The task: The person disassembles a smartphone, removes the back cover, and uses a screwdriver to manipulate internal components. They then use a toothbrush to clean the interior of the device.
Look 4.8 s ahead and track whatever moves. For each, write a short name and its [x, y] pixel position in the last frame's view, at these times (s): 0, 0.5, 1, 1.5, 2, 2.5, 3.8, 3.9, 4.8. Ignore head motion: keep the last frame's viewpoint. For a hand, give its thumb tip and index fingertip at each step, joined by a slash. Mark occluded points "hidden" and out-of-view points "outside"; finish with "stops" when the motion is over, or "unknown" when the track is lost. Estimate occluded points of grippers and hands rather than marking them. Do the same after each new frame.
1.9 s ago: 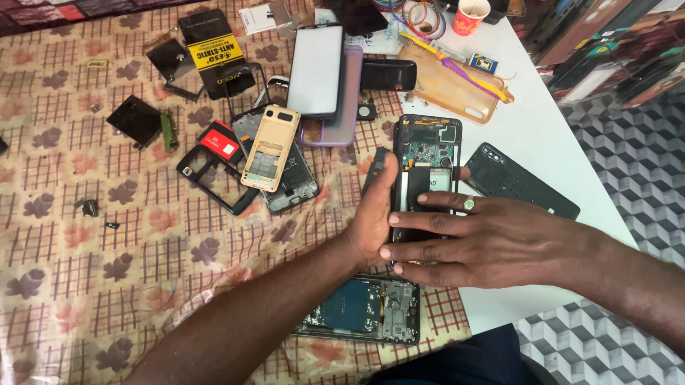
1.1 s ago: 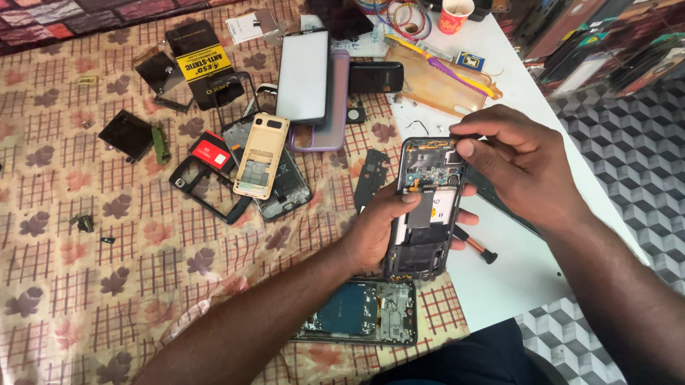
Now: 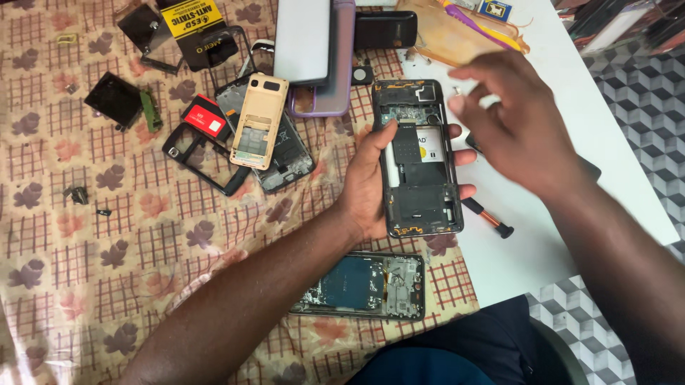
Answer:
opened smartphone body with battery and circuit board: [417, 158] [423, 157] [420, 159] [412, 153] [402, 140] [365, 97] [420, 145] [422, 145] [408, 149]
black plastic phone midframe: [417, 158] [423, 157] [420, 159] [458, 131] [669, 105] [441, 147] [432, 133] [417, 138] [408, 149]
left hand: [386, 120]/[444, 120] [398, 127]/[449, 122] [404, 135]/[451, 117] [361, 113]/[446, 123] [341, 105]/[429, 92] [271, 63]/[391, 30] [377, 109]/[454, 118] [379, 106]/[459, 122] [362, 107]/[437, 105]
right hand: [455, 103]/[455, 78] [446, 251]/[450, 212] [438, 252]/[450, 220] [495, 210]/[516, 186] [664, 184]/[645, 142] [446, 224]/[451, 201] [446, 229]/[464, 203] [443, 231]/[458, 206] [441, 235]/[450, 217]

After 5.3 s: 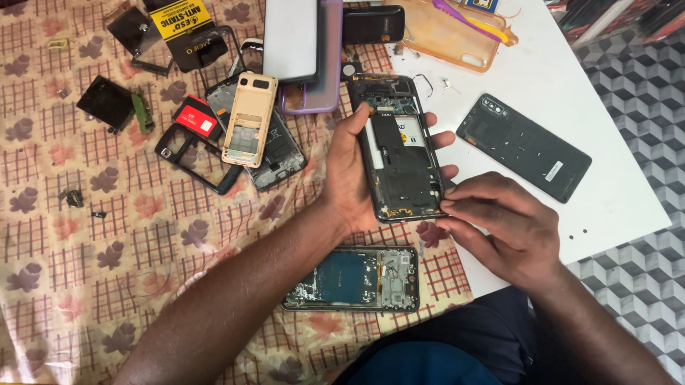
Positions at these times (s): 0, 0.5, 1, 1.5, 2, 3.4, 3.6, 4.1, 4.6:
opened smartphone body with battery and circuit board: [397, 147] [398, 147] [397, 149] [398, 149] [422, 144] [443, 179] [442, 179] [431, 173] [458, 184]
black plastic phone midframe: [397, 147] [398, 147] [397, 149] [398, 149] [421, 144] [442, 179] [441, 179] [434, 170] [473, 186]
left hand: [355, 105]/[434, 118] [361, 110]/[430, 121] [367, 114]/[432, 120] [375, 117]/[438, 118] [408, 163]/[450, 102] [425, 198]/[463, 153] [424, 199]/[463, 151] [382, 134]/[456, 147] [428, 228]/[461, 156]
right hand: [441, 228]/[447, 208] [444, 221]/[446, 201] [419, 223]/[425, 205] [422, 236]/[424, 210] [425, 237]/[419, 222] [486, 173]/[490, 144] [483, 171]/[488, 146] [478, 163]/[493, 136] [494, 183]/[500, 155]

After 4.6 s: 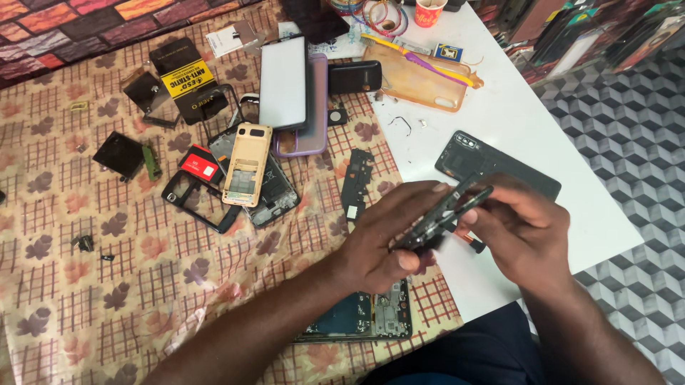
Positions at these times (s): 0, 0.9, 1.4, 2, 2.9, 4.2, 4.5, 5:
opened smartphone body with battery and circuit board: [433, 217] [396, 193] [388, 185] [378, 185] [370, 193] [368, 199] stops
black plastic phone midframe: [452, 217] [476, 220] [531, 209] [509, 203] [417, 154] [380, 164] [395, 172] [370, 191]
left hand: [408, 259]/[435, 191] [358, 206]/[414, 166] [391, 181]/[398, 152] [377, 158]/[346, 122] [341, 158]/[395, 167] [325, 155]/[388, 144] [328, 159]/[389, 135] [318, 169]/[385, 132]
right hand: [470, 214]/[472, 188] [490, 186]/[498, 168] [509, 159]/[517, 134] [469, 161]/[463, 137] [473, 120]/[470, 130] [398, 255]/[433, 173] [405, 257]/[431, 184] [380, 278]/[404, 204]

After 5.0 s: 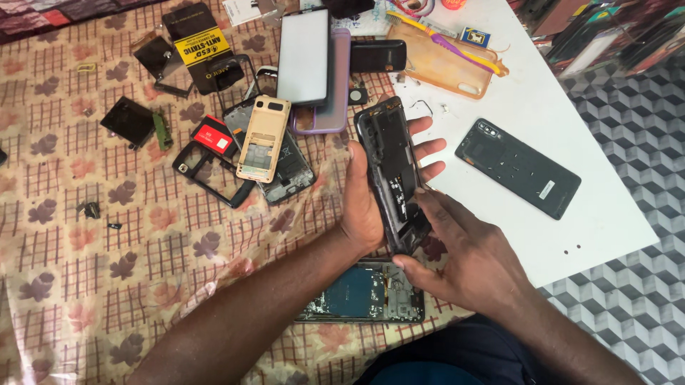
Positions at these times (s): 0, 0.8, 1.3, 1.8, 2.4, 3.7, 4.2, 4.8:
opened smartphone body with battery and circuit board: [387, 180] [399, 179] [405, 178] [406, 177] [408, 168] [450, 194] [490, 254] [491, 244]
black plastic phone midframe: [394, 174] [403, 179] [407, 178] [408, 177] [410, 167] [450, 194] [490, 256] [491, 246]
left hand: [346, 146]/[413, 116] [427, 182]/[371, 108] [428, 204]/[374, 113] [402, 152]/[367, 107] [385, 130]/[374, 113] [435, 200]/[447, 178] [481, 267]/[498, 231] [484, 259]/[482, 229]
right hand: [398, 263]/[427, 190] [418, 264]/[420, 196] [430, 259]/[420, 218] [429, 257]/[423, 190] [457, 219]/[463, 188] [453, 254]/[455, 240] [521, 271]/[517, 234] [519, 264]/[514, 234]

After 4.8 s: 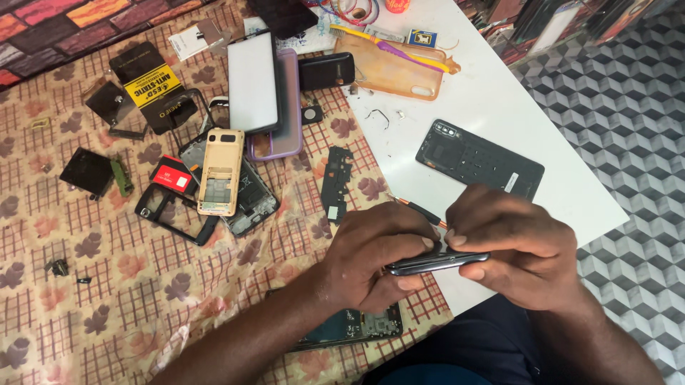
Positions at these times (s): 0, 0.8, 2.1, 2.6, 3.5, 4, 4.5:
opened smartphone body with battery and circuit board: [437, 260] [445, 265] [394, 178] [389, 177] [389, 165] [373, 138] [375, 134]
black plastic phone midframe: [437, 262] [445, 266] [394, 174] [389, 173] [389, 162] [373, 138] [375, 134]
left hand: [427, 280]/[426, 245] [428, 291]/[426, 263] [361, 174]/[373, 146] [353, 164]/[368, 143] [351, 160]/[367, 148] [359, 167]/[346, 120] [385, 187]/[330, 109]
right hand: [467, 276]/[459, 246] [469, 275]/[447, 258] [433, 164]/[412, 150] [430, 153]/[409, 150] [431, 169]/[416, 169] [430, 170]/[407, 168] [433, 171]/[413, 165]

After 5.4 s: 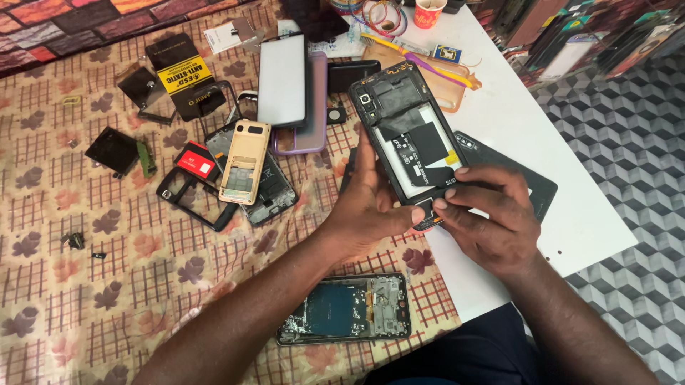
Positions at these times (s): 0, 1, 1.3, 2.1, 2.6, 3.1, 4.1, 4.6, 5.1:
opened smartphone body with battery and circuit board: [412, 144] [464, 217] [470, 221] [466, 212] [471, 212] [479, 207] [466, 208] stops
black plastic phone midframe: [412, 144] [464, 217] [470, 221] [466, 212] [471, 212] [479, 206] [466, 207] stops
left hand: [420, 215]/[365, 114] [463, 247]/[472, 226] [463, 249]/[470, 223] [435, 227]/[446, 214] [446, 228]/[457, 206] [422, 221]/[422, 192] [437, 233]/[438, 200] [444, 229]/[452, 210] [433, 221]/[452, 200]
right hand: [427, 208]/[435, 207] [465, 227]/[478, 210] [486, 235]/[489, 214] [501, 235]/[523, 204] [505, 231]/[519, 209] [563, 229]/[580, 205] [522, 227]/[530, 208] [501, 228]/[517, 213] [467, 232]/[491, 216]

